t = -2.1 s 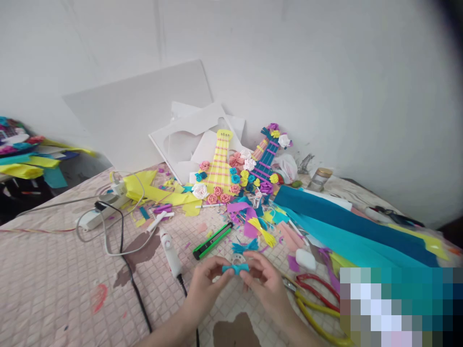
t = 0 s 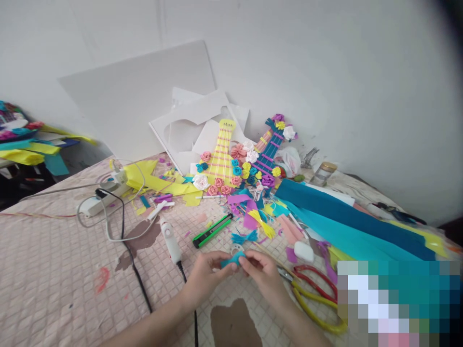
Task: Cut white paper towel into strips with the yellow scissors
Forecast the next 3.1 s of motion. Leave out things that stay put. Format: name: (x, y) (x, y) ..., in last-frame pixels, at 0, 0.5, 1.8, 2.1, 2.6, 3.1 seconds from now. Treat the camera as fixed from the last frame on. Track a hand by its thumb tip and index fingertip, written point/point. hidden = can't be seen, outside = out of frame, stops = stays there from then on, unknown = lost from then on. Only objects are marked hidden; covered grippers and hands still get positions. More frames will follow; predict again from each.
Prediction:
small teal paper piece: (233, 259) (232, 260) (233, 259) (234, 258) (237, 256) (277, 211)
right hand: (240, 258)/(238, 266) (240, 258)/(239, 262) (234, 265)/(235, 271) (236, 262)/(236, 265) (244, 253)/(245, 260) (280, 228)/(280, 220)

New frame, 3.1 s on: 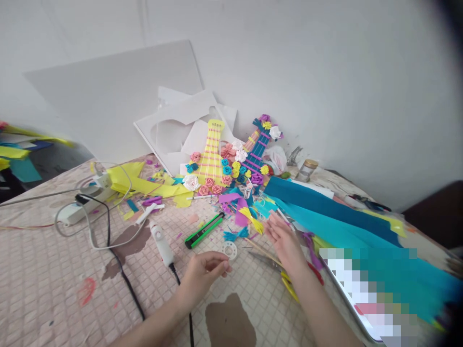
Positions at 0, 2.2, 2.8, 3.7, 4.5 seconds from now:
curled white paper towel stack: (317, 189) (357, 150) (256, 274) (282, 318) (306, 317)
left hand: (229, 263)/(228, 263) (234, 284)/(241, 283) (231, 267)/(234, 264) (240, 331)/(219, 239) (275, 316)/(278, 307)
right hand: (269, 223)/(269, 216) (341, 160)/(341, 161) (289, 266)/(270, 248) (297, 316)/(270, 273) (285, 276)/(284, 230)

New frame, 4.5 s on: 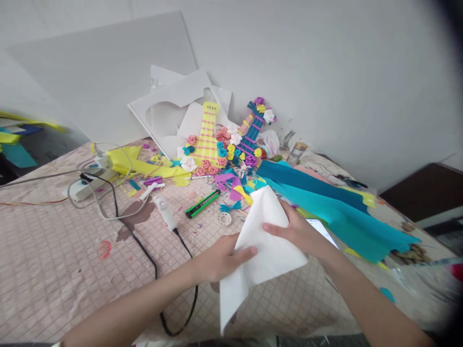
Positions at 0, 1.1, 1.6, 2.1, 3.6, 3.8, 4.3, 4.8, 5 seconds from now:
curled white paper towel stack: (276, 241) (311, 197) (324, 157) (312, 176) stops
single white paper towel sheet: (235, 287) (225, 272) (211, 256) (199, 241) (233, 214) (229, 214) (229, 222) (234, 222) (232, 218)
left hand: (256, 248)/(260, 248) (224, 277)/(228, 274) unknown
right hand: (266, 227)/(269, 196) (303, 192)/(303, 190) (312, 161)/(318, 150) (284, 160)/(282, 162) (249, 214)/(243, 203) (246, 208)/(239, 204) (246, 217)/(240, 214) (249, 216)/(245, 211) (248, 217)/(245, 212)

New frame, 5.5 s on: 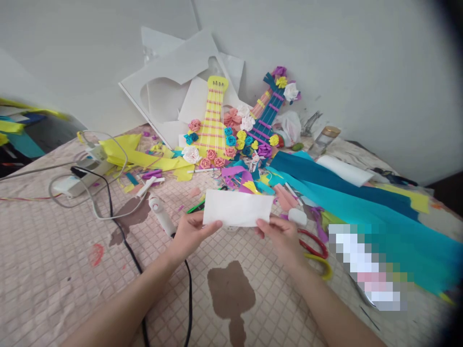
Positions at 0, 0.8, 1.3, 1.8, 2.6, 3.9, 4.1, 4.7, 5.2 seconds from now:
single white paper towel sheet: (237, 209) (232, 220) (236, 229) (235, 249) (235, 239) (238, 247) (236, 255) (235, 248) (230, 235)
left hand: (222, 222)/(220, 227) (222, 220)/(215, 204) (228, 232)/(223, 227) (236, 244)/(234, 251) (234, 236)/(234, 241) (231, 247)/(232, 254) (236, 245)/(231, 257) (233, 234)/(233, 242) (226, 225)/(226, 232)
right hand: (258, 222)/(260, 234) (254, 225)/(259, 207) (258, 219)/(257, 226) (253, 227)/(252, 231) (251, 226)/(251, 236) (259, 239)/(256, 239) (256, 229)/(253, 235) (245, 233)/(243, 241) (240, 237)/(243, 251)

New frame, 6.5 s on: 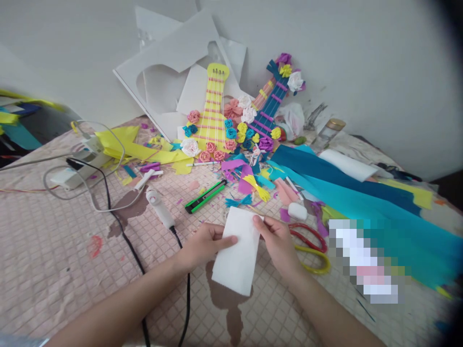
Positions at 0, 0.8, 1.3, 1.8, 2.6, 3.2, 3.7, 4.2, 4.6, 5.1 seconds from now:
single white paper towel sheet: (238, 251) (239, 245) (243, 242) (238, 257) (241, 248) (240, 251) (225, 244) (236, 233) (235, 226) (215, 205)
left hand: (239, 240)/(237, 249) (242, 249)/(237, 255) (243, 254)/(239, 261) (244, 251)/(241, 262) (234, 231)/(237, 245) (233, 230)/(237, 245) (229, 232)/(220, 248) (226, 223)/(227, 223) (228, 222)/(226, 216) (210, 204)/(207, 194)
right hand: (254, 218)/(259, 234) (253, 220)/(251, 227) (256, 217)/(254, 219) (247, 228)/(247, 231) (260, 219)/(258, 214) (257, 219)/(255, 217) (252, 219)/(250, 213) (248, 224)/(241, 225) (255, 217)/(249, 223) (290, 223)/(287, 219)

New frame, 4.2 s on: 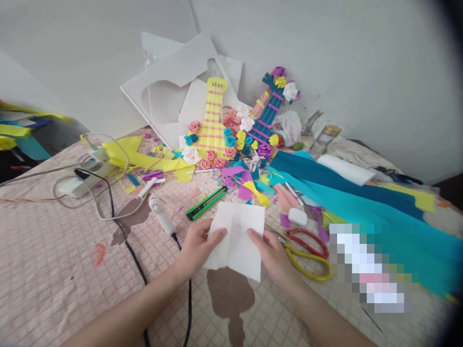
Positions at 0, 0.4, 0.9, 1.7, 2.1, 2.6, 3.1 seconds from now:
single white paper towel sheet: (236, 239) (235, 232) (215, 211) (209, 212) (216, 213) (228, 233) (211, 218)
scissors with yellow and red handles: (300, 249) (300, 249) (300, 249) (336, 310) (332, 287) (324, 239) (311, 215)
left hand: (226, 229)/(227, 229) (229, 228)/(226, 222) (210, 211)/(208, 201) (204, 211)/(202, 203) (209, 213)/(208, 203) (209, 227)/(215, 214) (220, 244)/(222, 201)
right hand: (247, 230)/(241, 231) (255, 223)/(250, 229) (290, 228)/(287, 225) (327, 299)/(310, 280) unknown

